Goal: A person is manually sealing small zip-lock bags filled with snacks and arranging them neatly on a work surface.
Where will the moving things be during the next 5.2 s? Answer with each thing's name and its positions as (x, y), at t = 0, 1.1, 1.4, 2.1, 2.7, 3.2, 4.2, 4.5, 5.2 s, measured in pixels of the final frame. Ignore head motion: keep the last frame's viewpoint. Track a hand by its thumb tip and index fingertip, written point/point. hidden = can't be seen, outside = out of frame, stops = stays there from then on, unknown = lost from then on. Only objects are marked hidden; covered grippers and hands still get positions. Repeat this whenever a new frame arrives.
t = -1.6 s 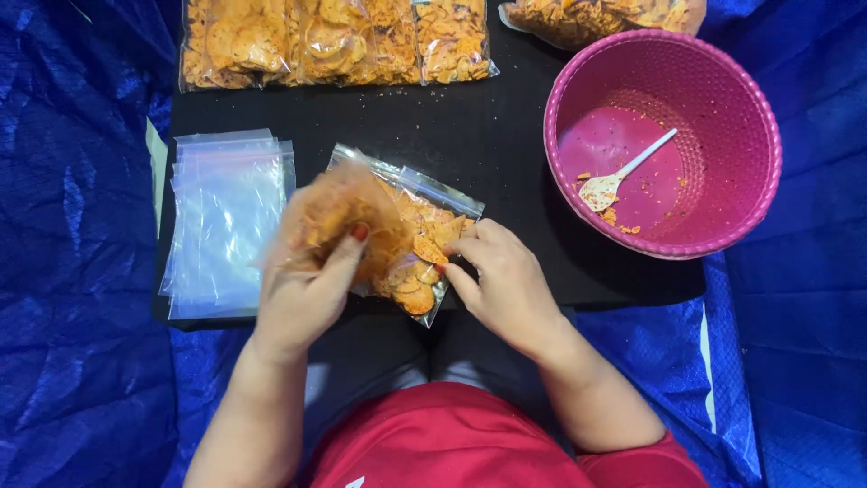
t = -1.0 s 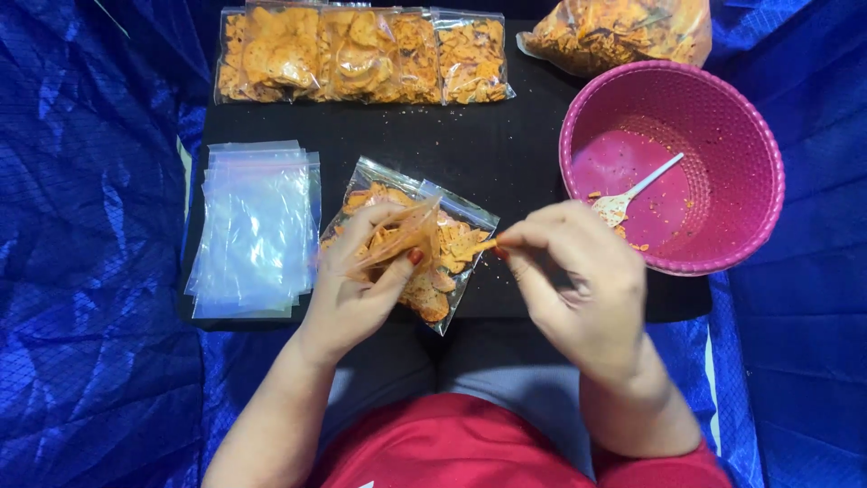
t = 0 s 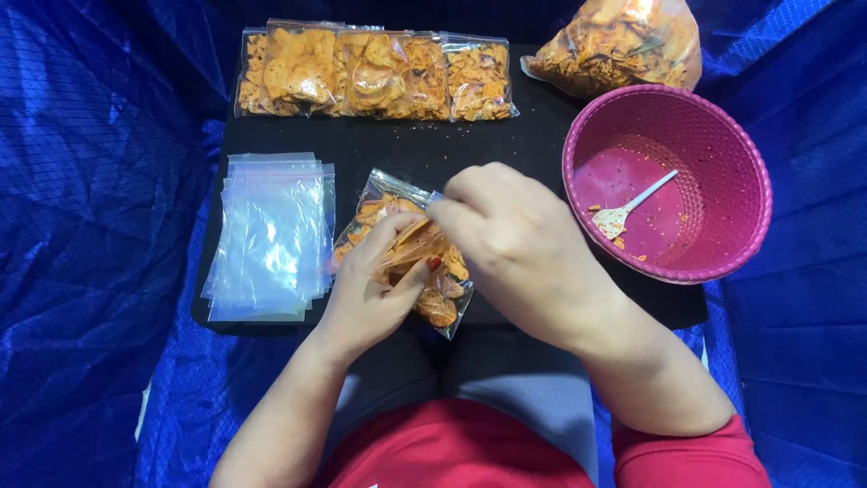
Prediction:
small zip-lock bag of orange chips: (410, 252) (434, 197) (432, 199) (435, 204) (440, 200) (438, 203) (441, 206) (437, 192) (458, 202)
left hand: (432, 265)/(426, 222) (437, 142)/(436, 148) (449, 148)/(442, 142) (440, 162)/(434, 155) (438, 154)/(433, 147) (439, 158)/(435, 152) (445, 165)/(442, 158) (425, 141)/(420, 139) (398, 226)/(397, 224)
right hand: (454, 235)/(433, 210) (457, 142)/(456, 138) (445, 146)/(443, 144) (449, 155)/(448, 155) (450, 153)/(454, 143) (449, 157)/(447, 151) (450, 157)/(448, 160) (441, 171)/(462, 122) (500, 179)/(534, 101)

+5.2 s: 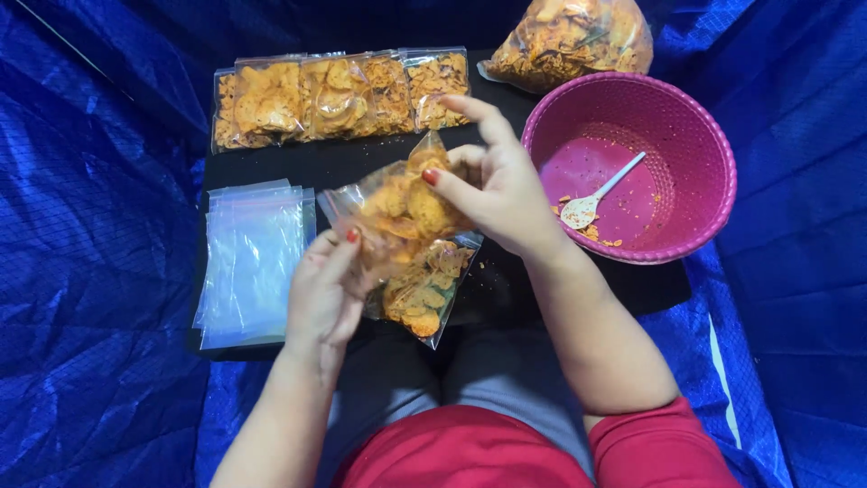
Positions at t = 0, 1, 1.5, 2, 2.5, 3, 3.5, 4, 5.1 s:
small zip-lock bag of orange chips: (400, 206) (396, 227) (375, 169) (394, 80) stops
small zip-lock bag of orange chips: (427, 287) (427, 287) (427, 287) (427, 287) (427, 287) (427, 287) (427, 287) (427, 287) (422, 261)
left hand: (351, 236)/(351, 234) (271, 234)/(346, 213) (381, 181)/(359, 150) (387, 72)/(352, 22) (405, 121)/(434, 81) (412, 79)/(422, 67) (411, 129)/(426, 88) (438, 159)/(442, 152) (419, 238)/(403, 184)
right hand: (427, 178)/(452, 98) (441, 212)/(451, 178) (472, 260)/(478, 219) (480, 253)/(482, 227) (478, 240)/(478, 232) (481, 241)/(481, 237) (481, 243)/(479, 239) (521, 236)/(505, 223) (443, 206)/(442, 208)

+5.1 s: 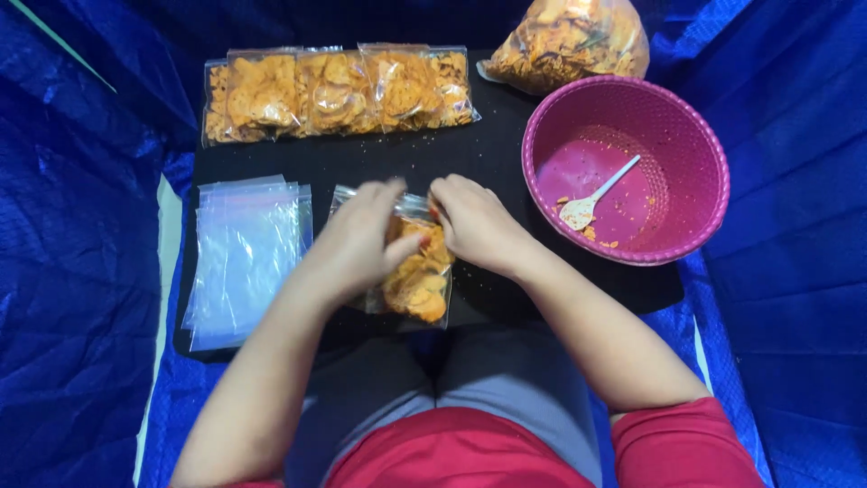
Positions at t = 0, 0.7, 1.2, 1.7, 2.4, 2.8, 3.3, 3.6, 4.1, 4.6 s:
small zip-lock bag of orange chips: (417, 264) (386, 158) (380, 166) (378, 166) (375, 171) (379, 180) (379, 179) (380, 177) (389, 174) (387, 168)
left hand: (417, 241)/(401, 187) (370, 143)/(362, 137) (382, 169)/(368, 149) (375, 166)/(373, 140) (372, 161)/(373, 119) (361, 152)/(376, 131) (382, 176)/(381, 149) (391, 178)/(385, 150) (385, 180)/(382, 154) (381, 189)/(376, 145)
right hand: (441, 209)/(439, 212) (406, 172)/(418, 116) (413, 165)/(407, 150) (399, 166)/(399, 150) (398, 159)/(390, 155) (395, 161)/(389, 162) (384, 184)/(391, 141) (402, 161)/(393, 161) (420, 151)/(409, 160) (407, 172)/(400, 150)

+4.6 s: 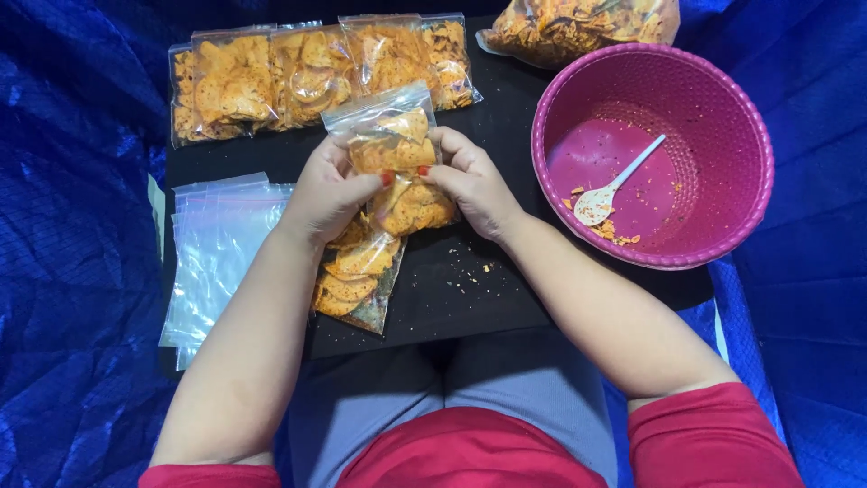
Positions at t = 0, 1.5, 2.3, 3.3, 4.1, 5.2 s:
small zip-lock bag of orange chips: (396, 161) (411, 156) (396, 156) (409, 138) (406, 132) (404, 157)
left hand: (389, 186)/(381, 135) (391, 183)/(389, 119) (379, 150)/(379, 120) (392, 186)/(392, 146) (398, 194)/(396, 136) (384, 165)/(383, 150)
right hand: (419, 167)/(410, 142) (425, 159)/(426, 138) (407, 176)/(414, 122) (420, 169)/(418, 123) (428, 167)/(425, 126) (430, 143)/(418, 136)

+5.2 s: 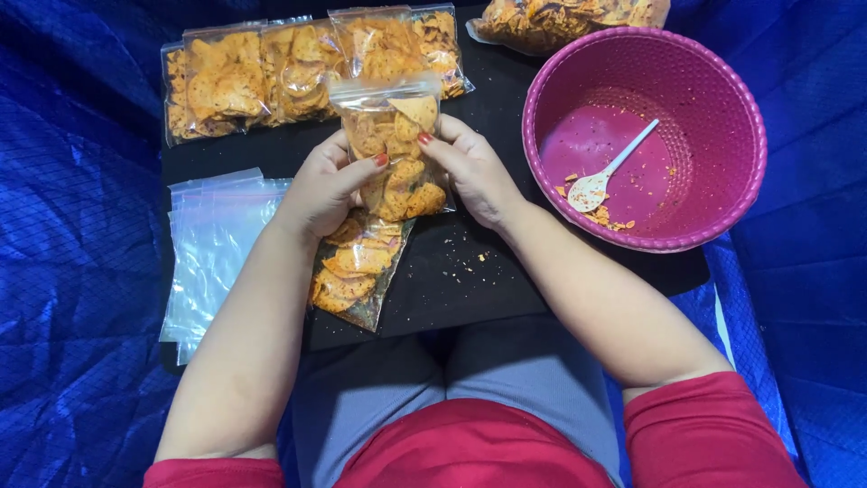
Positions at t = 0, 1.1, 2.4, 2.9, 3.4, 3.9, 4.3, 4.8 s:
small zip-lock bag of orange chips: (396, 149) (297, 84) (245, 36) (265, 66) stops
stack of empty clear zip-lock bags: (218, 255) (218, 255) (218, 255) (218, 255) (218, 255) (239, 263) (255, 256) (263, 221)
left hand: (377, 158)/(376, 143) (285, 100)/(273, 76) (231, 35)/(228, 30) (234, 41)/outside (200, 260)/(141, 248) (250, 253)/(199, 239) (237, 240)/(192, 215) (259, 308)/(201, 269)
right hand: (421, 134)/(410, 128) (441, 115)/(422, 120) (303, 284)/(288, 261) (302, 284)/(294, 267) (363, 173)/(356, 155) (316, 257)/(319, 244) (367, 189)/(366, 171) (395, 202)/(392, 197)

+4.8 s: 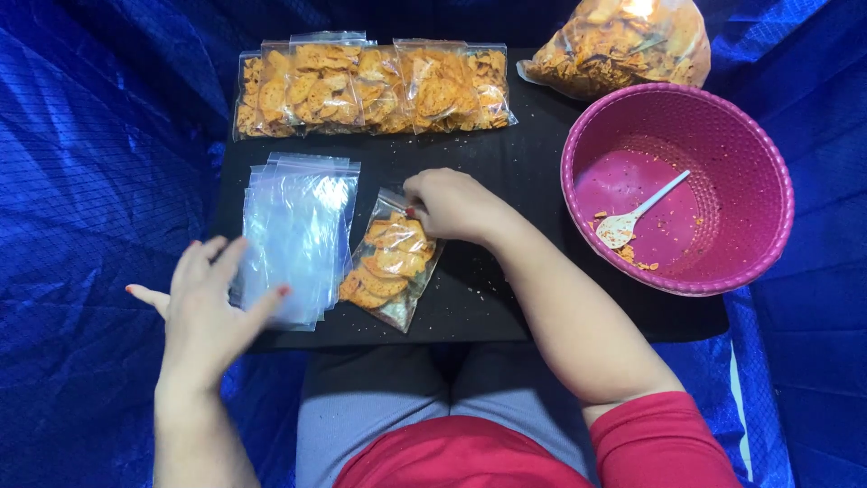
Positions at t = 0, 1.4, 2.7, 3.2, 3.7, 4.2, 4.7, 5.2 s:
small zip-lock bag of orange chips: (392, 260) (411, 175) (397, 100) (398, 100) (387, 99) (407, 102) (412, 100) (428, 102)
left hand: (289, 292)/(245, 249) (426, 218)/(425, 145) (409, 175)/(425, 156) (421, 166)/(423, 143) (405, 145)/(404, 120) (433, 190)/(417, 133) (424, 182)/(398, 122) (408, 175)/(403, 119)
right hand: (425, 214)/(422, 210) (443, 124)/(439, 133) (440, 164)/(429, 154) (446, 152)/(438, 135) (429, 186)/(428, 157) (444, 159)/(447, 159) (442, 154)/(439, 153) (453, 147)/(452, 139)

